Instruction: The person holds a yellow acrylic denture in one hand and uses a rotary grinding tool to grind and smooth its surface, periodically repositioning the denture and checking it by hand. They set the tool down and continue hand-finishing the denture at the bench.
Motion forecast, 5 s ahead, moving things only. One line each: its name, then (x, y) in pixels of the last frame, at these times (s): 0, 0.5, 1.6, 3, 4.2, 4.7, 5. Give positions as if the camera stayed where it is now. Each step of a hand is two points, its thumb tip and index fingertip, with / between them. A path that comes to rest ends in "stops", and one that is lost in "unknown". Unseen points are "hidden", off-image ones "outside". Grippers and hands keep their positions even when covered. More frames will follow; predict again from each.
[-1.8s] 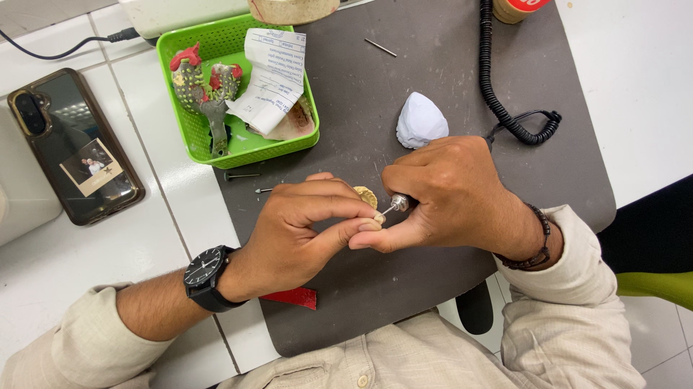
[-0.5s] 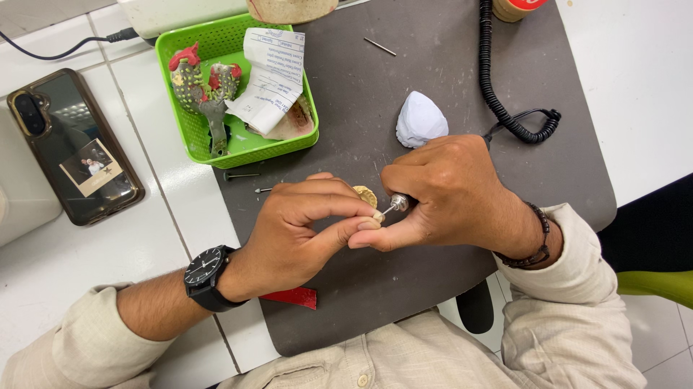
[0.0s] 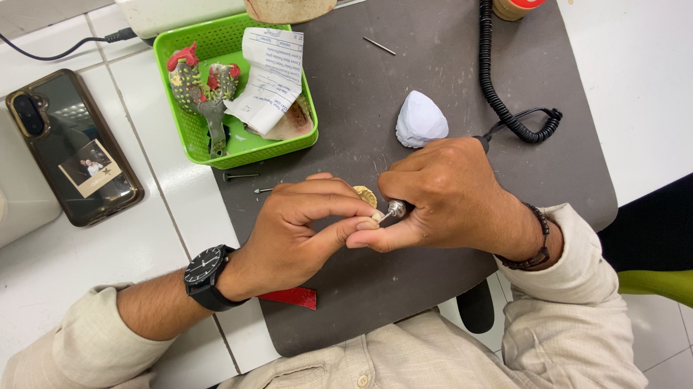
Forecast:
black rotary grinding handpiece: (429, 182) (429, 182) (492, 72) stops
small ivory denture tooth piece: (377, 216) (377, 218) (357, 179) (350, 174) (341, 182) hidden hidden
left hand: (361, 225)/(371, 215) (361, 226)/(372, 216) (355, 189)/(356, 181) (349, 183)/(355, 179) (343, 202)/(325, 187) (340, 207)/(341, 185) (338, 205)/(352, 188)
right hand: (352, 249)/(421, 206) (352, 248)/(422, 207) (459, 65)/(464, 37) (359, 183)/(354, 169) (357, 190)/(345, 165) (374, 200)/(367, 173) (374, 202)/(369, 174)

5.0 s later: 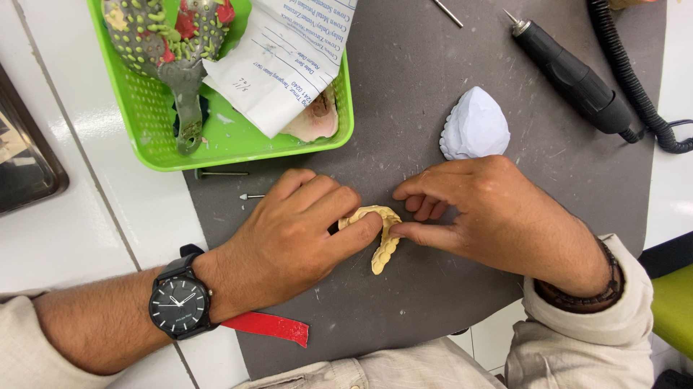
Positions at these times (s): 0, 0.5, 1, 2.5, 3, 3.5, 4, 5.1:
yellow dental arch model: (386, 220) (391, 228) (400, 273) (366, 233) (366, 233) (368, 234) (374, 237) (394, 236)
small ivory denture tooth piece: hidden hidden (380, 265) (359, 248) (358, 248) (360, 244) (365, 243) (369, 231)
left hand: (354, 237)/(376, 220) (359, 249)/(382, 226) (357, 286)/(380, 278) (366, 259)/(348, 261) (365, 253)/(344, 255) (365, 257)/(348, 249) (365, 258)/(354, 245) (367, 245)/(353, 233)
right hand: (399, 236)/(397, 197) (396, 227)/(398, 210) (413, 266)/(417, 246) (381, 257)/(391, 231) (380, 250)/(394, 228) (382, 251)/(392, 219) (385, 255)/(390, 219) (402, 229)/(399, 201)

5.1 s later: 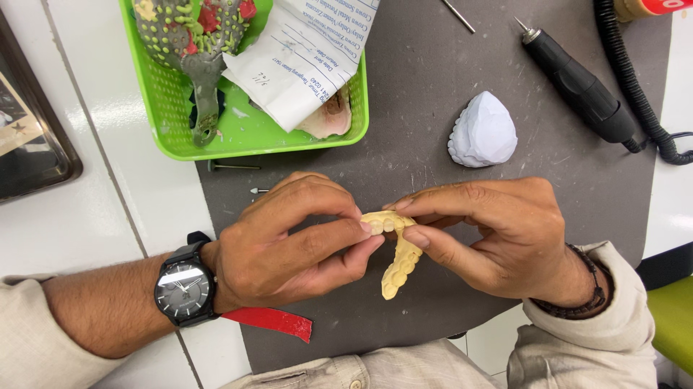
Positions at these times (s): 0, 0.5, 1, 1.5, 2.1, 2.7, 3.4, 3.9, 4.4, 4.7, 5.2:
black rotary grinding handpiece: (579, 88) (579, 88) (579, 88) (579, 88) (579, 88) (570, 80) (465, 234) (466, 235) (469, 234) (470, 234) (495, 201)
yellow dental arch model: (401, 233) (400, 231) (390, 223) (383, 216) (383, 210) stops
small ivory denture tooth piece: (377, 227) (378, 223) (380, 213) (373, 204) (378, 218) (373, 216) (389, 243) (386, 238) (393, 226) (390, 232) (387, 241)
left hand: (374, 241)/(362, 228) (375, 239)/(361, 226) (371, 230)/(376, 205) (363, 225)/(370, 205) (374, 237)/(373, 217) (371, 229)/(362, 207) (382, 258)/(384, 238) (384, 257)/(382, 235) (381, 248)/(394, 228) (377, 240)/(391, 218) (364, 259)/(380, 237)
right hand: (409, 226)/(406, 199) (414, 225)/(404, 188) (395, 224)/(393, 192) (382, 219)/(388, 204) (394, 216)/(394, 196) (536, 83)/(558, 42) (396, 244)/(395, 227) (397, 244)/(398, 231) (409, 253)/(396, 228) (413, 256)/(399, 228) (431, 210)/(434, 193)

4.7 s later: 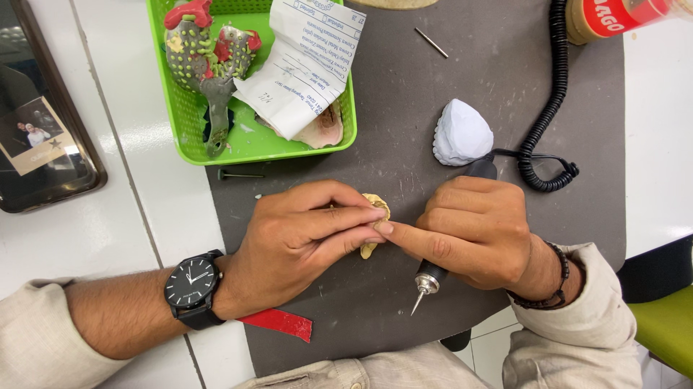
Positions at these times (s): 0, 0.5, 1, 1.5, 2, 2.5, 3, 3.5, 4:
black rotary grinding handpiece: (453, 225) (474, 195) (463, 210) (466, 212) stops
small ivory denture tooth piece: (383, 226) (380, 234) stops
left hand: (371, 234)/(383, 213) (360, 252)/(373, 230) (357, 254)/(371, 228) (358, 256)/(374, 231) stops
right hand: (404, 247)/(389, 220) (418, 207)/(419, 189) (361, 251)/(426, 225) (364, 255)/(426, 228) (363, 259)/(427, 234) stops

